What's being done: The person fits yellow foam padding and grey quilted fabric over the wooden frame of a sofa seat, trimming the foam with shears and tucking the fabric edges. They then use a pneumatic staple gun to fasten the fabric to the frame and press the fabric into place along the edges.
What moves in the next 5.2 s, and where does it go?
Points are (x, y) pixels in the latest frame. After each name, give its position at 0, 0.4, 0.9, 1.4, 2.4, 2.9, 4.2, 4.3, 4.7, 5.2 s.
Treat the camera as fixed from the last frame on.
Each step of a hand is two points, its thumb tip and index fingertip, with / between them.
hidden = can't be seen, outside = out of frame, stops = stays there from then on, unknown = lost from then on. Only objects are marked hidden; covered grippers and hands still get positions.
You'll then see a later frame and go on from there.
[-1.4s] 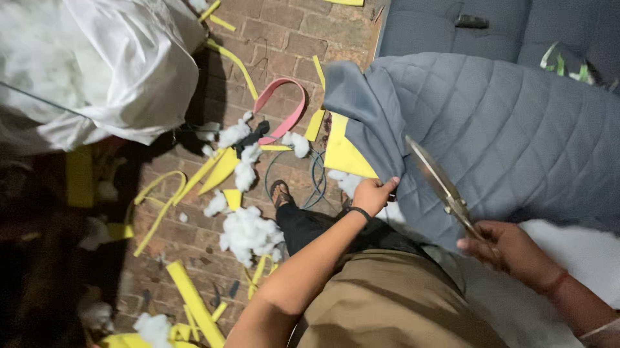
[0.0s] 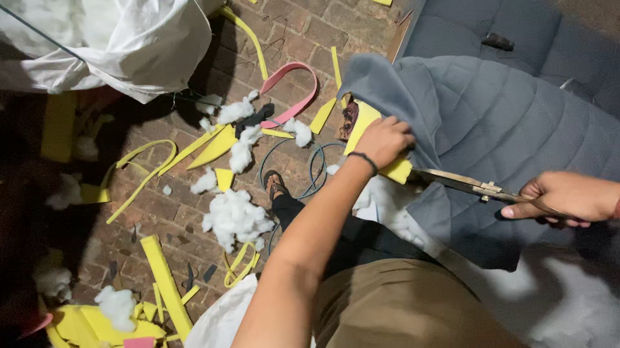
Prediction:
large metal shears: (486, 190) (477, 192) (471, 187) (465, 184) (433, 176) (421, 168) (399, 181) (389, 175) (378, 126) (299, 129)
yellow foam strip: (389, 168) (389, 168) (389, 168) (376, 158) (377, 161) (376, 157) (268, 161) (259, 140) stops
left hand: (405, 147)/(408, 143) (422, 139)/(418, 128) (422, 139)/(415, 126) (386, 165)/(376, 171) (395, 171)/(396, 176) (366, 154)/(368, 157) (293, 170)/(282, 164) (302, 168)/(299, 162) (336, 129)/(344, 130) (315, 132)/(312, 134)
right hand: (505, 212)/(548, 218) (498, 213)/(535, 224) (489, 201)/(523, 210) (483, 208)/(519, 207) (451, 197)/(476, 201) (440, 182)/(462, 193) (413, 205)/(429, 216) (402, 201)/(415, 213) (368, 158)/(378, 176) (299, 188)/(302, 183)

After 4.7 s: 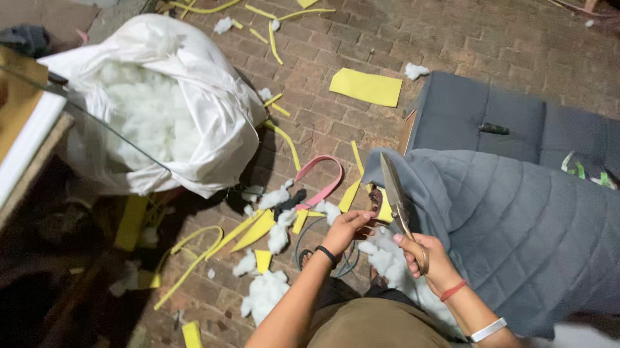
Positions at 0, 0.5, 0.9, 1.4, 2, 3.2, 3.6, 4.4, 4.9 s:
large metal shears: (400, 213) (337, 218) (316, 240) (316, 280) outside hidden hidden hidden hidden
grey quilted fabric: (499, 222) (499, 222) (499, 222) (499, 222) (499, 222) (493, 267) (508, 275) (507, 241) (499, 229)
left hand: (366, 216)/(373, 216) (350, 220)/(347, 221) (328, 243)/(321, 239) (328, 282)/(323, 275) (420, 311)/(435, 288) (441, 257)/(447, 249) (457, 251)/(462, 241) (447, 207)/(457, 207) (443, 209)/(446, 209)
right hand: (396, 239)/(407, 254) (341, 268)/(343, 263) (372, 263)/(372, 254) (378, 290)/(379, 273) outside (428, 327)/(431, 329) (443, 247)/(450, 240) (442, 217)/(453, 214) (422, 211)/(435, 201)

